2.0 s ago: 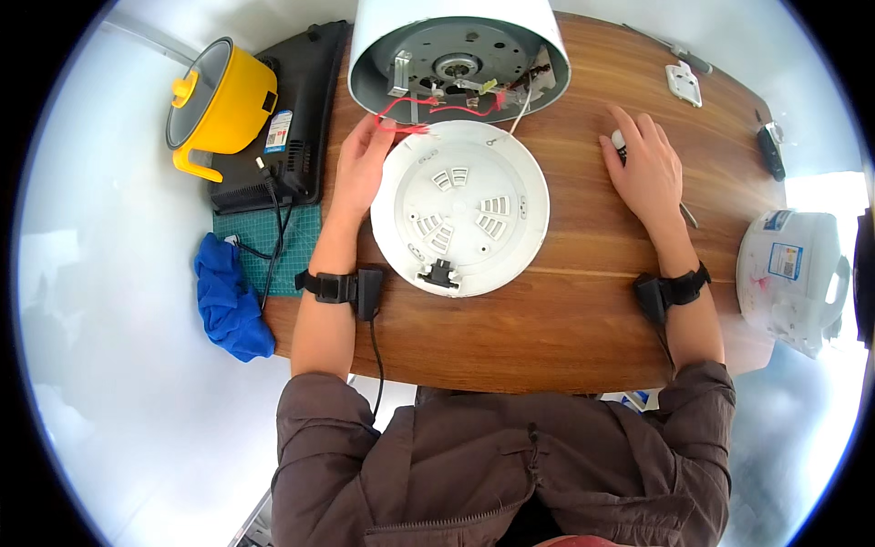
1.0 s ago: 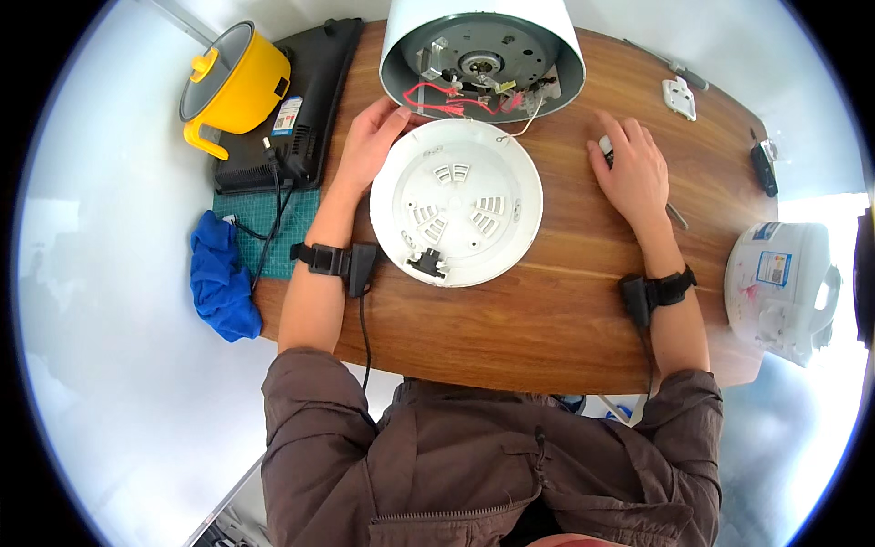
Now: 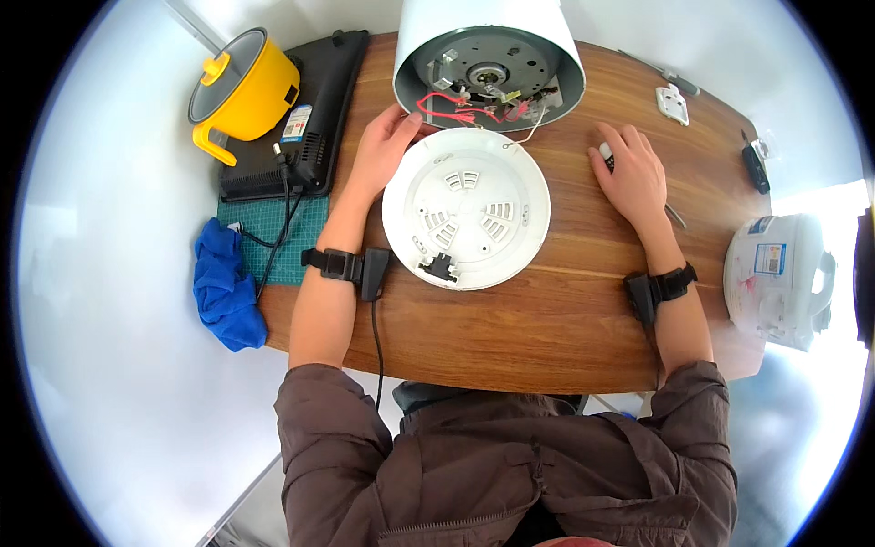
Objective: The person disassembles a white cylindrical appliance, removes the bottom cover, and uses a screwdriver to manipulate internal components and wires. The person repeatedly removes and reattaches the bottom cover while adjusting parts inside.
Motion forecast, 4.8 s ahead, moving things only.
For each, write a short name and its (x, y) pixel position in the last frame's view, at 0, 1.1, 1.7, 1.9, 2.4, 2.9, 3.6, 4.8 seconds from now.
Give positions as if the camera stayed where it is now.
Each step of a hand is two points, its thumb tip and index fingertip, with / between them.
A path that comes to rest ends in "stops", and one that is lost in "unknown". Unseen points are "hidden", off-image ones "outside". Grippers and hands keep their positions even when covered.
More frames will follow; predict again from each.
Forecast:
stars-and-stripes screwdriver: (608, 160) (611, 160) (609, 158) (611, 157) (607, 166) (606, 165) (608, 166) (503, 172)
left hand: (419, 114)/(430, 107) (420, 110)/(434, 109) (416, 115)/(431, 113) (415, 114)/(429, 110) (419, 117)/(427, 110) (430, 141)/(428, 113) (426, 136)/(415, 106) (413, 144)/(413, 119)
right hand: (598, 150)/(603, 128) (596, 153)/(599, 127) (595, 151)/(599, 124) (594, 151)/(601, 123) (588, 159)/(593, 128) (583, 168)/(590, 130) (590, 166)/(594, 140) (518, 172)/(530, 91)

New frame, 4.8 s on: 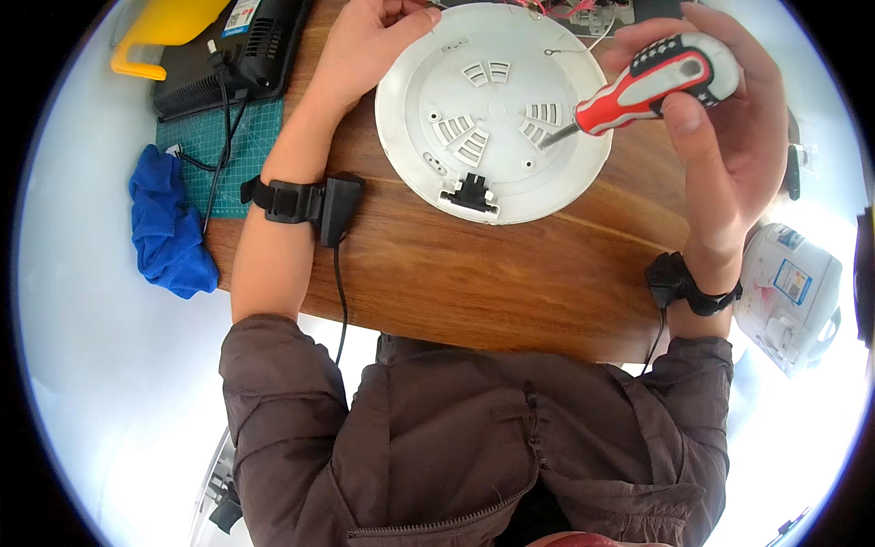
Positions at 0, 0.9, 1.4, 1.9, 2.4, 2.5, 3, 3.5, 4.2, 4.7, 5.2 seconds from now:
white round bottom cover: (494, 112) (496, 111) (495, 113) (498, 113) (498, 113) (505, 111) (526, 118) (535, 119) (585, 6) (609, 11) (690, 159)
stars-and-stripes screwdriver: (643, 89) (625, 124) (624, 134) (636, 139) (663, 100) (729, 114) (729, 140) (726, 166) (725, 180) (743, 178) (724, 160)
left hand: (438, 13)/outside (439, 13)/outside (440, 13)/outside (441, 13)/outside (447, 11)/outside (451, 10)/outside (470, 14)/outside (470, 10)/outside (440, 4)/outside outside outside
right hand: (690, 109)/(704, 8) (652, 171)/(659, 27) (634, 173)/(666, 75) (639, 154)/(661, 73) (712, 49)/outside unknown

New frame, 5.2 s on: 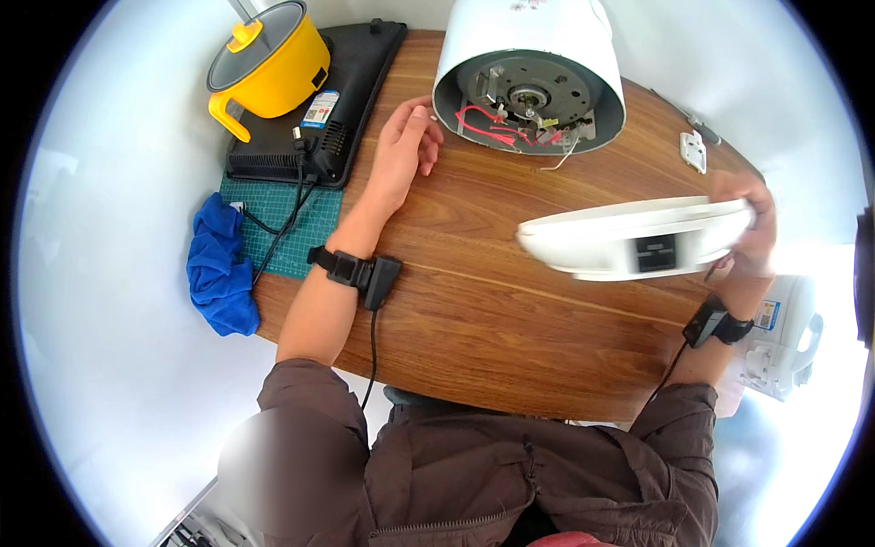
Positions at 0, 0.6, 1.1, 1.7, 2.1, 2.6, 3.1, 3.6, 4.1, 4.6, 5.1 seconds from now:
white round bottom cover: (636, 238) (529, 132) (532, 117) (534, 116) (533, 115) (534, 115) (532, 113) (536, 115) (502, 189) (484, 198) (484, 202)
stars-and-stripes screwdriver: (654, 230) (633, 220) (639, 175) (630, 234) (631, 237) (632, 241) (631, 203) (630, 177) hidden hidden hidden
white cylindrical rice cooker body: (528, 71) (528, 71) (528, 71) (537, 31) (537, 29) (533, 28) (537, 28) (542, 50) (531, 95) stops
left hand: (420, 107)/(438, 105) (467, 151)/(430, 68) (479, 128)/(425, 69) (489, 128)/(431, 64) (489, 123)/(433, 59) (488, 121)/(428, 52) (473, 110)/(436, 55) (480, 117)/(437, 56) (369, 125)/(421, 92) (370, 120)/(428, 129) (377, 116)/(433, 130)
right hand: (727, 234)/(721, 185) (600, 168)/(604, 144) (598, 147)/(636, 103) (601, 139)/(623, 113) (599, 146)/(626, 108) (591, 151)/(622, 106) (584, 153)/(625, 103) (588, 156)/(628, 110) (576, 229)/(590, 206) (568, 256)/(570, 245) (564, 259)/(563, 248)

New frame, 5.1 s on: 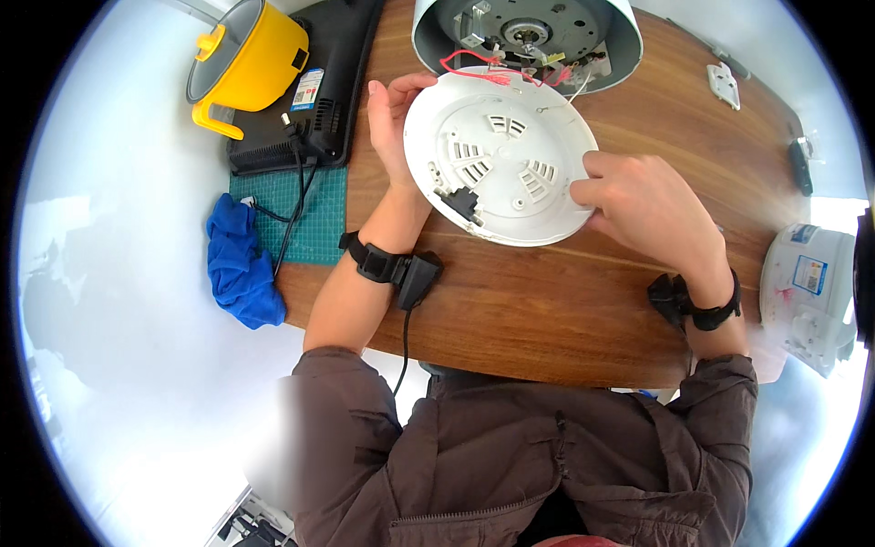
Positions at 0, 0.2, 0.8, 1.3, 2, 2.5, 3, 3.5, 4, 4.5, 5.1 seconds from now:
white round bottom cover: (500, 157) (504, 159) (507, 165) (520, 108) (529, 57) (532, 54) (532, 50) (532, 47) (538, 26) (530, 26) (521, 25)
stars-and-stripes screwdriver: hidden hidden hidden (669, 134) (672, 118) (666, 139) (675, 179) (671, 180) (671, 155) (667, 158) (663, 163)
white cylindrical rice cooker body: (526, 36) (526, 36) (526, 36) (526, 36) (526, 36) outside outside outside outside outside outside
left hand: (368, 84)/(433, 87) (373, 81)/(435, 89) (378, 86)/(430, 106) (365, 93)/(400, 64) (468, 73)/(402, 37) (473, 68)/(410, 26) (476, 66)/(410, 25) (477, 58)/(415, 18) (483, 29)/outside (473, 24)/outside (480, 52)/outside
right hand: (598, 214)/(596, 202) (598, 216)/(595, 205) (611, 228)/(614, 210) (623, 131)/(628, 103) (623, 87)/(645, 60) (618, 80)/(642, 35) (618, 77)/(641, 33) (616, 70)/(637, 34) (619, 50)/(638, 20) (610, 47)/(634, 19) (590, 77)/(627, 13)

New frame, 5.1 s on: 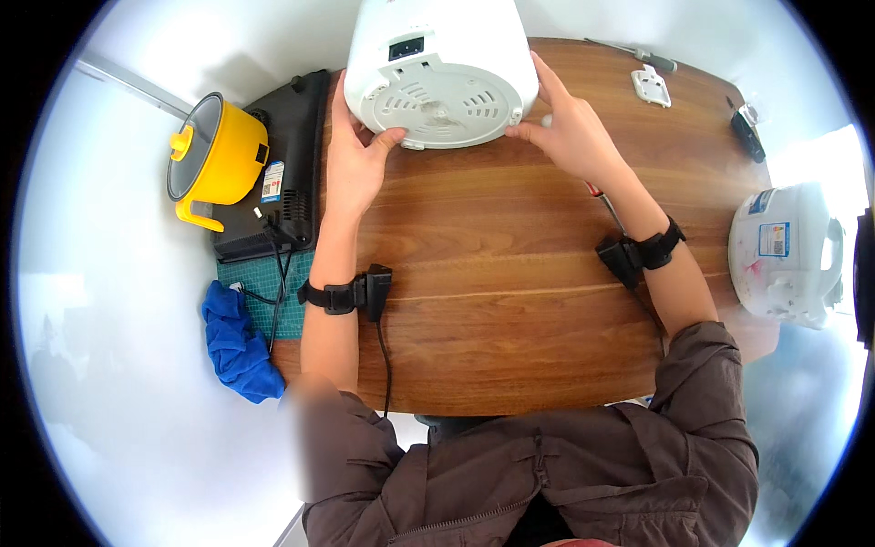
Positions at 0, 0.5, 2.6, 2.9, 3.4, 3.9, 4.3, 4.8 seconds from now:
stars-and-stripes screwdriver: (595, 189) (590, 191) (578, 190) stops
small white plastic piece: (367, 164) (367, 164) (367, 164) (368, 160) (324, 116) (298, 114) (339, 126) (329, 128)
left hand: (409, 129)/(356, 77) (407, 138)/(350, 76) (345, 139)/(337, 110) (371, 158)/(361, 150) (329, 121)/(334, 116) (308, 114)/(331, 78) (368, 133)/(366, 97) (354, 119)/(356, 104)

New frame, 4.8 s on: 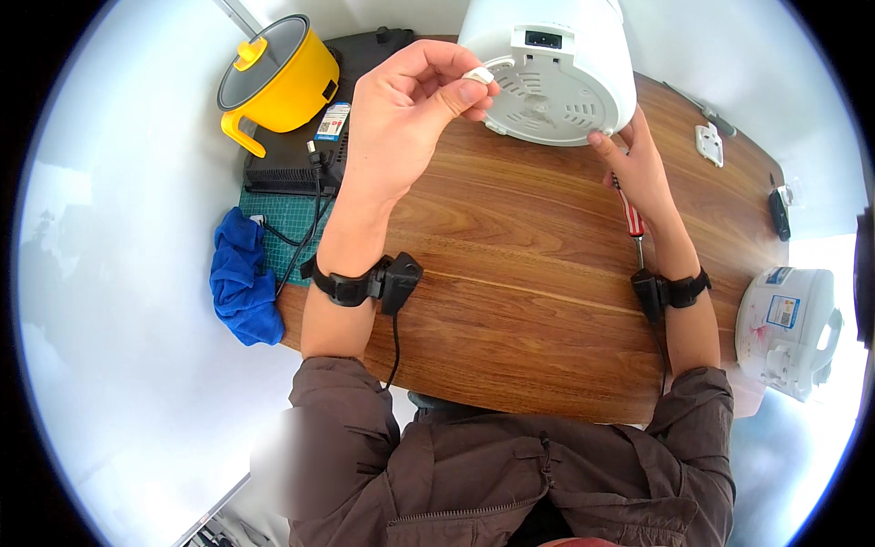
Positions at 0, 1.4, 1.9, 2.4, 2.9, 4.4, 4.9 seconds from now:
stars-and-stripes screwdriver: (633, 216) (657, 199) (683, 176) (687, 18) outside outside outside
white cylindrical rice cooker body: (544, 23) (543, 24) (543, 24) (543, 24) (546, 38) (532, 39) (545, 37)
left hand: (479, 80)/(483, 68) (433, 67)/(451, 59) (452, 71)/(477, 68) outside outside outside outside
right hand: (591, 128)/(618, 89) (653, 106)/(645, 89) (700, 108)/(688, 100) unknown

